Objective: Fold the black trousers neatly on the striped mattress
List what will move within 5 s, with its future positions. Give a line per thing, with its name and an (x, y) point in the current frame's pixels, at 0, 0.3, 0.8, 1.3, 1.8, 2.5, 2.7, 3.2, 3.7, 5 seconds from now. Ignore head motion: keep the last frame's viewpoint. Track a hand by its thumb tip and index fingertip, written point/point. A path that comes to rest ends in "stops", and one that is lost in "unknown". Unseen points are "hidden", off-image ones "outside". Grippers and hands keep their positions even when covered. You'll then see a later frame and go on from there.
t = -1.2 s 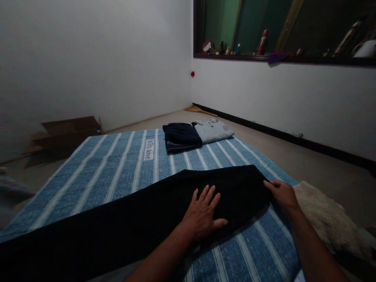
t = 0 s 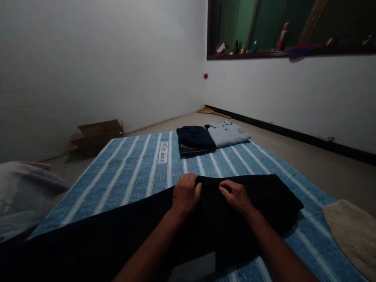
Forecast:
left hand: (199, 184)/(200, 179) (198, 178)/(196, 179) (201, 183)/(196, 189) (204, 186)/(198, 194) (206, 184)/(201, 190) (202, 178)/(200, 182) (201, 178)/(202, 180) (199, 178)/(203, 174) (199, 177)/(198, 173) (197, 173)/(194, 172)

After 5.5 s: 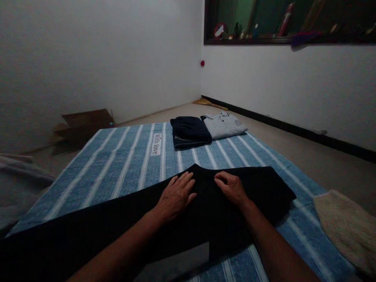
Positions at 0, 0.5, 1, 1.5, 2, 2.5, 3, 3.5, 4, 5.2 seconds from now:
left hand: (194, 194)/(195, 182) (193, 201)/(193, 183) (182, 205)/(179, 185) (223, 198)/(220, 180) (223, 195)/(217, 178) stops
right hand: (216, 180)/(214, 182) (216, 181)/(214, 182) (217, 181)/(214, 183) (222, 173)/(219, 175) (225, 174)/(221, 175) (224, 175)/(221, 177) (225, 176)/(223, 176) (226, 176)/(228, 173) (227, 180)/(231, 174) (242, 182)/(244, 172)

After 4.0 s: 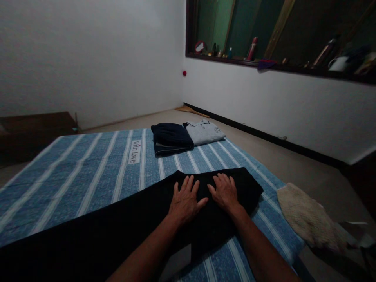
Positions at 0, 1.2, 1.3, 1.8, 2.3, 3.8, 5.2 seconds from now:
right hand: (209, 185)/(213, 179) (223, 185)/(224, 176) (222, 185)/(224, 176) (222, 186)/(224, 176) (223, 187)/(225, 176) (228, 193)/(228, 183) (226, 192)/(226, 181)

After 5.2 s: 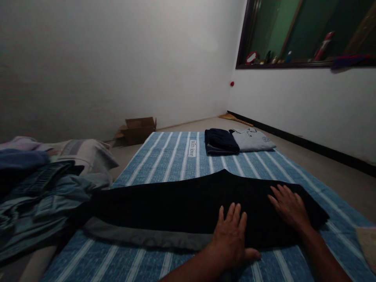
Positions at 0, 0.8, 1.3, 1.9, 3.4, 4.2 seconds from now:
right hand: (272, 199)/(272, 189) (271, 199)/(271, 189) (265, 200)/(267, 190) (247, 219)/(239, 210) (233, 211)/(234, 199) (209, 232)/(211, 210)

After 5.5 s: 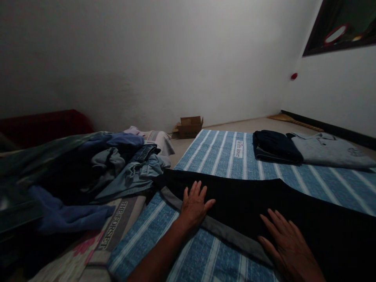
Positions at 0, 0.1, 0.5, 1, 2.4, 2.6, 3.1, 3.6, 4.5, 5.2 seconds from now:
left hand: (213, 201)/(207, 188) (209, 199)/(203, 187) (207, 199)/(202, 186) (199, 194)/(191, 184) (197, 186)/(194, 177) (194, 185)/(194, 178) (186, 187)/(192, 180) (185, 186)/(190, 181) (178, 186)/(182, 179) (161, 186)/(154, 184)

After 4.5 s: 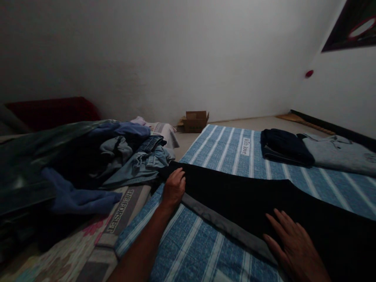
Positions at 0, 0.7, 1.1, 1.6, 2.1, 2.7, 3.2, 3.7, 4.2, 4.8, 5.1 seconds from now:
black trousers with gray side stripe: (261, 216) (261, 216) (261, 216) (261, 217) (261, 217) (261, 217) (262, 217) (261, 217) (264, 216) (275, 216) (276, 216)
left hand: (183, 178)/(186, 172) (166, 177)/(159, 174) (170, 175)/(166, 176) (176, 172)/(169, 176) (176, 172)/(171, 173) (177, 172)/(172, 172) (177, 173)/(172, 171) (177, 172)/(172, 171) (201, 164)/(196, 160) (247, 215)/(248, 217) (248, 214)/(249, 216)
right hand: (266, 237)/(266, 217) (266, 238)/(267, 218) (267, 238)/(267, 218) (267, 238)/(267, 218) (267, 238)/(267, 218) (266, 236)/(267, 217) (266, 235)/(266, 216) (266, 235)/(266, 217) (265, 233)/(265, 215) (276, 209)/(271, 218) (260, 203)/(263, 217)

